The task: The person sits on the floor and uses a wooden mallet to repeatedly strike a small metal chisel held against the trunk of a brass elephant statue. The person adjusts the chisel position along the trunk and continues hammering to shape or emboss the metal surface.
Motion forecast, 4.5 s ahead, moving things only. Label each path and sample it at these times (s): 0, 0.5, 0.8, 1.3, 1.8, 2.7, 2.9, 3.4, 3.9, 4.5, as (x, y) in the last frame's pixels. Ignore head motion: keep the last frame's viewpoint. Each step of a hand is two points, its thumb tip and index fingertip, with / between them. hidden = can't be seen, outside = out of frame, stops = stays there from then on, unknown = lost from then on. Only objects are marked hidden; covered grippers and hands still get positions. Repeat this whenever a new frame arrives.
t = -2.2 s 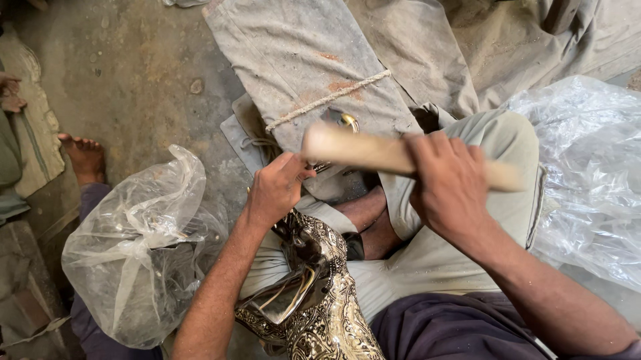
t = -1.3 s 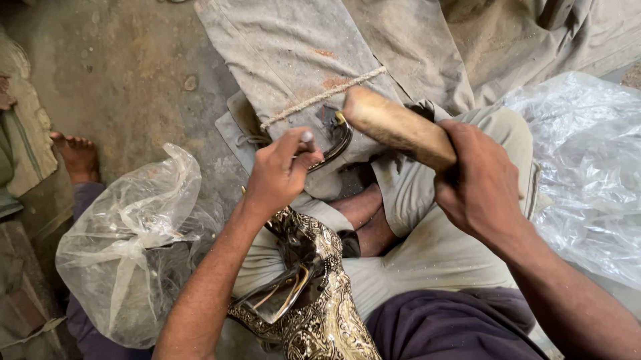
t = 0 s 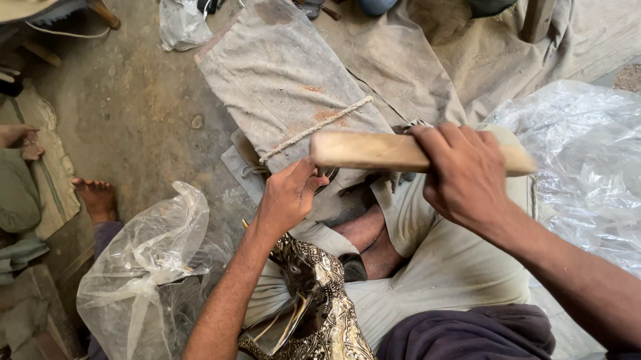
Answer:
wooden mallet stick: (421, 154) (426, 153) (431, 116) (440, 83) (408, 77) (443, 96) (441, 94) (430, 111) (426, 125) (418, 140)
small metal chisel: (317, 172) (314, 169) (301, 129) (316, 123) (315, 126) (319, 127) (322, 128) (324, 131) (324, 137) (327, 141)
left hand: (319, 176)/(320, 156) (318, 172)/(315, 163) (315, 130)/(296, 128) (327, 128)/(309, 116) (327, 132)/(307, 125) (333, 132)/(313, 125) (331, 134)/(316, 125) (335, 140)/(320, 127) (335, 146)/(323, 131) (329, 148)/(327, 130)
right hand: (435, 162)/(418, 130) (438, 163)/(420, 126) (453, 139)/(441, 95) (413, 97)/(415, 75) (420, 93)/(416, 63) (439, 109)/(432, 76) (442, 102)/(432, 80) (443, 121)/(432, 85) (446, 136)/(431, 98) (443, 158)/(428, 123)

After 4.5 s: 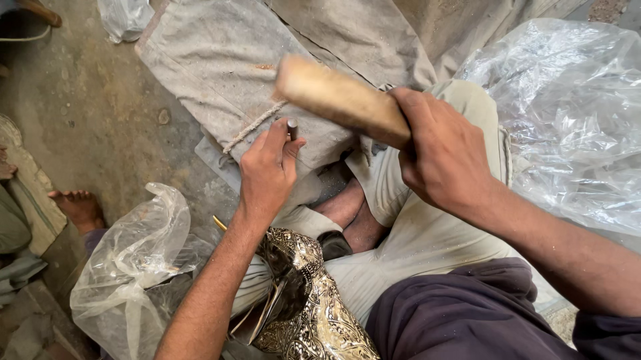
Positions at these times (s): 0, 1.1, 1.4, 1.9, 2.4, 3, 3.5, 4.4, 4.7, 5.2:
wooden mallet stick: (386, 118) (388, 134) (403, 157) (392, 153) (385, 169) (382, 174) (386, 173) (376, 183) (376, 179) (381, 182)
small metal chisel: (292, 132) (298, 142) (296, 147) (299, 145) (298, 151) (297, 158) (296, 157) (292, 172) (290, 176) (287, 181)
left hand: (297, 139)/(291, 120) (299, 150)/(297, 131) (300, 151)/(297, 133) (295, 155)/(297, 133) (291, 160)/(294, 143) (294, 164)/(297, 149) (285, 168)/(294, 149) (281, 180)/(287, 168) (280, 181)/(289, 167) (283, 182)/(283, 174)
right hand: (416, 133)/(394, 98) (423, 152)/(402, 113) (424, 170)/(404, 118) (413, 184)/(400, 127) (407, 182)/(391, 134) (408, 194)/(387, 152) (410, 196)/(389, 154) (397, 196)/(380, 153) (401, 191)/(379, 156) (399, 188)/(376, 154)

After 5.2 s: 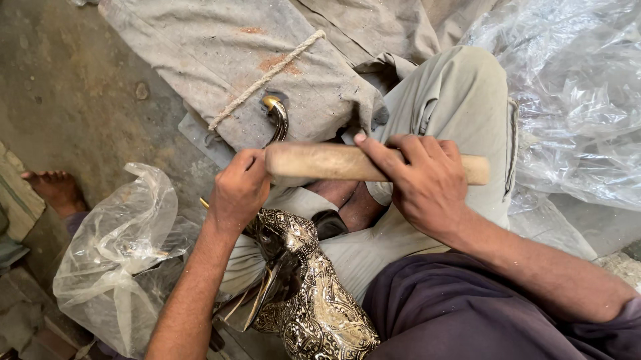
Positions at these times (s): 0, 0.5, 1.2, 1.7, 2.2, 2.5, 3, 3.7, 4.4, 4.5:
wooden mallet stick: (376, 164) (374, 157) (367, 157) (366, 146) (355, 152) (356, 154) (347, 156) (344, 146) (338, 151) (337, 152)
small metal chisel: (275, 165) (272, 170) (269, 172) (268, 173) (264, 179) (262, 183) (259, 189) (261, 190) (262, 191) hidden
left hand: (270, 166)/(270, 158) (263, 167)/(267, 156) (264, 169)/(264, 162) (265, 171)/(262, 161) (261, 176)/(262, 163) (256, 178)/(259, 168) (256, 179)/(259, 169) (259, 180)/(257, 170) (266, 182)/(256, 178) (259, 189)/(257, 179)
right hand: (394, 170)/(371, 134) (390, 167)/(369, 135) (393, 157)/(358, 126) (385, 162)/(357, 133) (373, 143)/(345, 126) (374, 146)/(356, 125) (360, 143)/(341, 125) (351, 136)/(332, 126) (345, 138)/(328, 124) (338, 145)/(323, 133)

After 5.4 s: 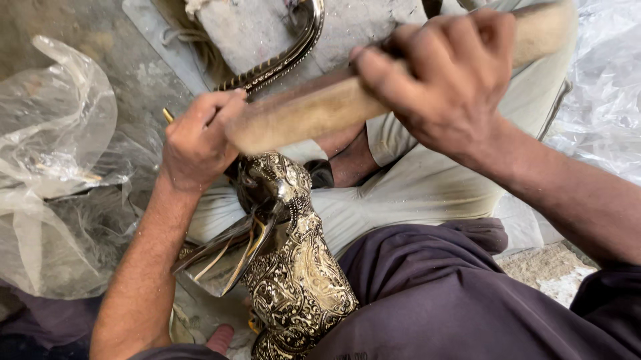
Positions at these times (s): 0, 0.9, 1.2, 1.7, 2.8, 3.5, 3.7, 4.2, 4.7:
wooden mallet stick: (399, 82) (356, 91) (373, 83) (377, 86) (344, 92) (337, 92) (396, 103) (539, 73) (457, 92)
small metal chisel: hidden hidden hidden hidden hidden hidden (177, 116) (121, 162) (232, 108)
left hand: (249, 113)/(240, 97) (222, 108)/(231, 98) (224, 113)/(230, 95) (235, 109)/(230, 102) (229, 109)/(230, 97) (230, 111)/(230, 96) (202, 102)/(183, 96) (136, 155)/(118, 150) (253, 113)/(232, 94)
right hand: (384, 78)/(383, 50) (388, 67)/(382, 48) (391, 65)/(377, 47) (392, 79)/(372, 53) (371, 100)/(367, 55) (374, 106)/(357, 54) (409, 120)/(397, 71) (498, 115)/(523, 90) (446, 142)/(470, 80)

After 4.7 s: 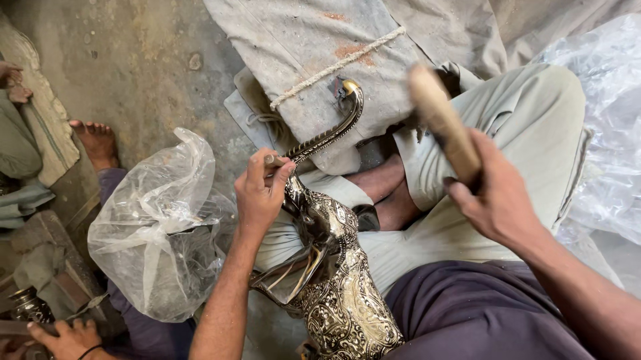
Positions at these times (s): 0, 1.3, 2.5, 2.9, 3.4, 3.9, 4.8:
wooden mallet stick: (456, 142) (366, 124) (370, 121) (376, 109) (331, 102) (310, 103) (311, 102)
small metal chisel: (274, 162) (274, 161) (265, 170) (266, 162) (260, 161) stops
left hand: (290, 165)/(275, 152) (289, 163)/(275, 151) (282, 163)/(267, 154) (279, 162)/(264, 161) (275, 163)/(263, 166) stops
right hand: (452, 184)/(466, 132) (388, 135)/(363, 96) (362, 124)/(335, 100) (358, 117)/(335, 93) (344, 103)/(318, 80) (336, 112)/(307, 83) (330, 111)/(298, 80)

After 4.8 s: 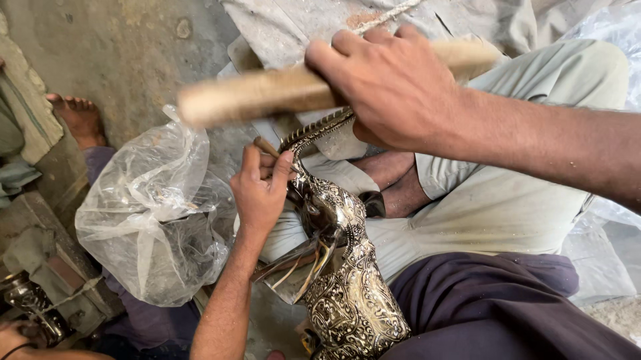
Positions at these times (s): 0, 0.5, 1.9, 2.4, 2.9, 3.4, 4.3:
wooden mallet stick: (339, 83) (378, 69) (365, 36) (331, 43) (369, 38) (337, 53) (323, 69)
small metal chisel: (272, 152) (276, 153) (288, 157) (288, 153) (290, 156) (290, 156) (289, 164)
left hand: (289, 154)/(277, 154) (290, 153)/(276, 157) (300, 157)/(284, 160) (303, 158)/(288, 160) (302, 159)/(287, 162) (303, 162)/(290, 163) (300, 169)/(288, 169)
right hand: (359, 94)/(325, 56) (337, 88)/(336, 63) (344, 48)/(336, 52) (347, 52)/(317, 44) (363, 61)/(345, 58) (349, 56)/(333, 55) (357, 70)/(337, 64)

